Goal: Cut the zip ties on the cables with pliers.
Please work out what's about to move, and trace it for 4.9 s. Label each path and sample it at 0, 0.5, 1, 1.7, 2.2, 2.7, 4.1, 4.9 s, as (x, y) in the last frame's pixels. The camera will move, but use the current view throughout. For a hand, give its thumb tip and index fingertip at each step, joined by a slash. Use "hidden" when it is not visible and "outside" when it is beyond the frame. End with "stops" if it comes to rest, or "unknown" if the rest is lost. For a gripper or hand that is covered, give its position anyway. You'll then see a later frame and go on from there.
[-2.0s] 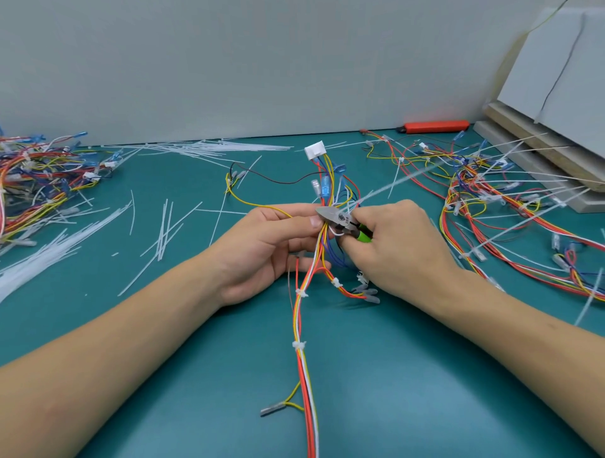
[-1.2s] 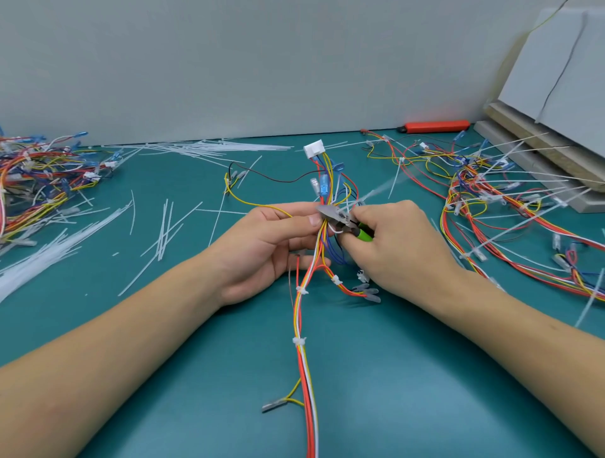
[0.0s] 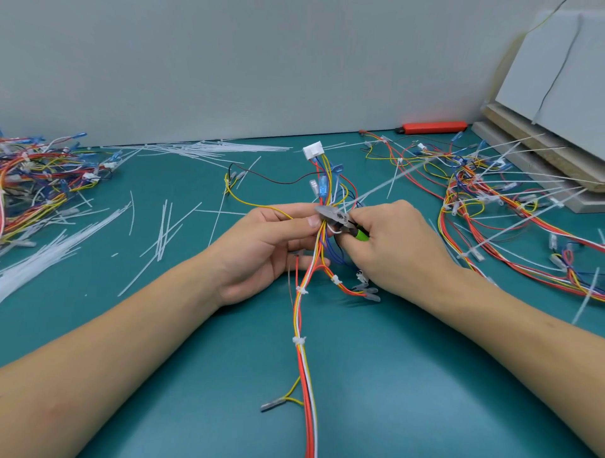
right hand: (340, 228)/(373, 243) (336, 228)/(345, 234) (339, 227)/(371, 243) (337, 228)/(344, 235) (340, 226)/(370, 243) (341, 228)/(356, 239) (341, 227)/(353, 234) (342, 229)/(364, 238)

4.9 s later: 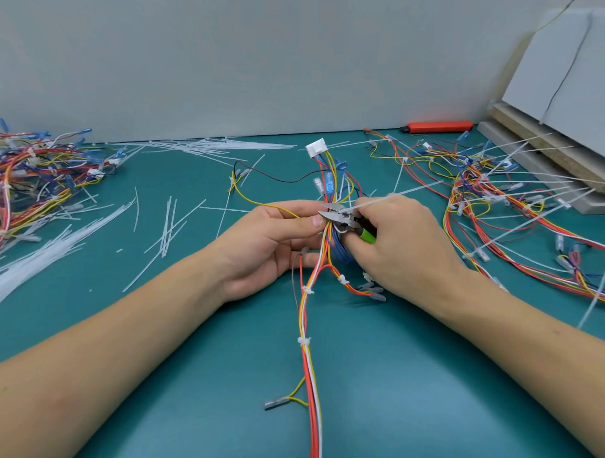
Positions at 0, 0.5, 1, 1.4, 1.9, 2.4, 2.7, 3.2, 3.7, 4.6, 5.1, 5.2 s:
right hand: (347, 227)/(369, 237) (348, 223)/(376, 237) (347, 226)/(367, 237) (346, 226)/(368, 238) (347, 229)/(363, 238) (343, 227)/(364, 239) (347, 228)/(361, 237) (345, 228)/(369, 239) (346, 229)/(360, 239) (347, 228)/(357, 239) (347, 230)/(374, 244) (346, 230)/(374, 243)

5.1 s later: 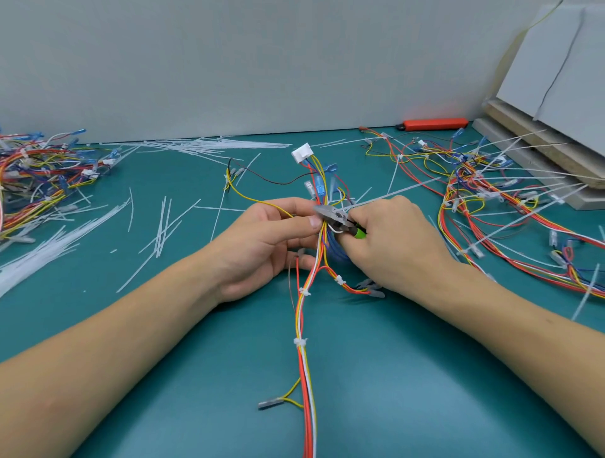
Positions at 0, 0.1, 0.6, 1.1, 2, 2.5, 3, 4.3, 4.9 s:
right hand: (341, 228)/(369, 242) (340, 228)/(369, 241) (342, 226)/(365, 239) (337, 225)/(358, 238) (339, 228)/(355, 237) (339, 226)/(365, 238) (338, 229)/(345, 231) (346, 227)/(376, 238) (340, 227)/(354, 234)

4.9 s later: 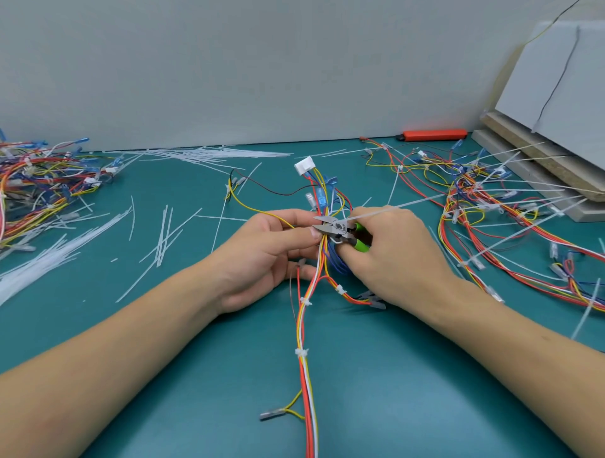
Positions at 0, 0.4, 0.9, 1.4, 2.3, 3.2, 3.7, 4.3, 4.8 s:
right hand: (341, 238)/(355, 245) (342, 238)/(360, 247) (340, 239)/(356, 247) (340, 240)/(358, 250) (344, 239)/(367, 250) (341, 238)/(368, 250) (343, 238)/(367, 249) (340, 241)/(359, 252) (342, 241)/(361, 251)

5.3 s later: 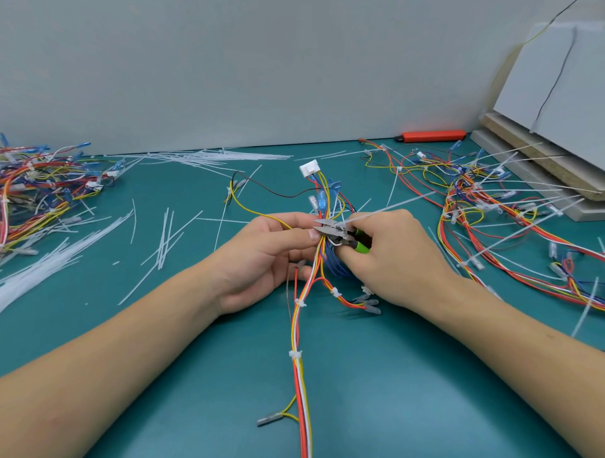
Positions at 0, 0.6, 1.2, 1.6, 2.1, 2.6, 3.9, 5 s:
green-handled cutting pliers: (346, 235) (347, 235) (375, 210) (349, 235) (355, 224) (395, 199) (379, 206) (357, 197)
multicolored wire harness with zip ties: (310, 281) (310, 280) (311, 277) (313, 274) (326, 275) (376, 245) (367, 262) (340, 267)
left hand: (321, 238)/(335, 229) (320, 236)/(334, 228) (320, 233)/(328, 227) (319, 229)/(326, 221) (322, 233)/(328, 228) (310, 217)/(309, 210) (286, 183)/(301, 188) (288, 174)/(296, 168)
right hand: (341, 242)/(354, 249) (340, 238)/(355, 246) (354, 208)/(386, 239) (341, 239)/(357, 249) (327, 227)/(347, 247) (373, 207)/(389, 221) (353, 207)/(360, 221) (349, 231)/(343, 191)

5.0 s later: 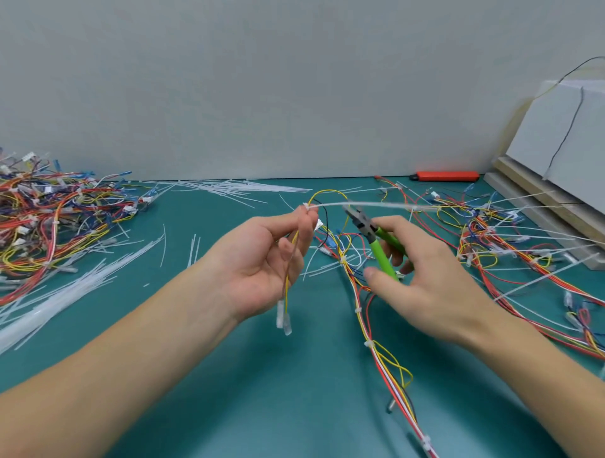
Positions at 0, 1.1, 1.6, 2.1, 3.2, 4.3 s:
green-handled cutting pliers: (374, 239) (366, 258) (362, 259) (358, 264) (362, 268) (396, 258)
multicolored wire harness with zip ties: (357, 305) (359, 307) (360, 309) (360, 309) (359, 310) (350, 318)
left hand: (313, 217)/(320, 210) (341, 250)/(348, 249) (334, 254)/(344, 249) (335, 257)/(345, 257) (332, 260)/(343, 262) (318, 244)/(326, 246)
right hand: (366, 270)/(362, 232) (368, 289)/(355, 248) (370, 279)/(356, 262) (361, 286)/(345, 250) (364, 285)/(353, 267) (386, 277)/(374, 267)

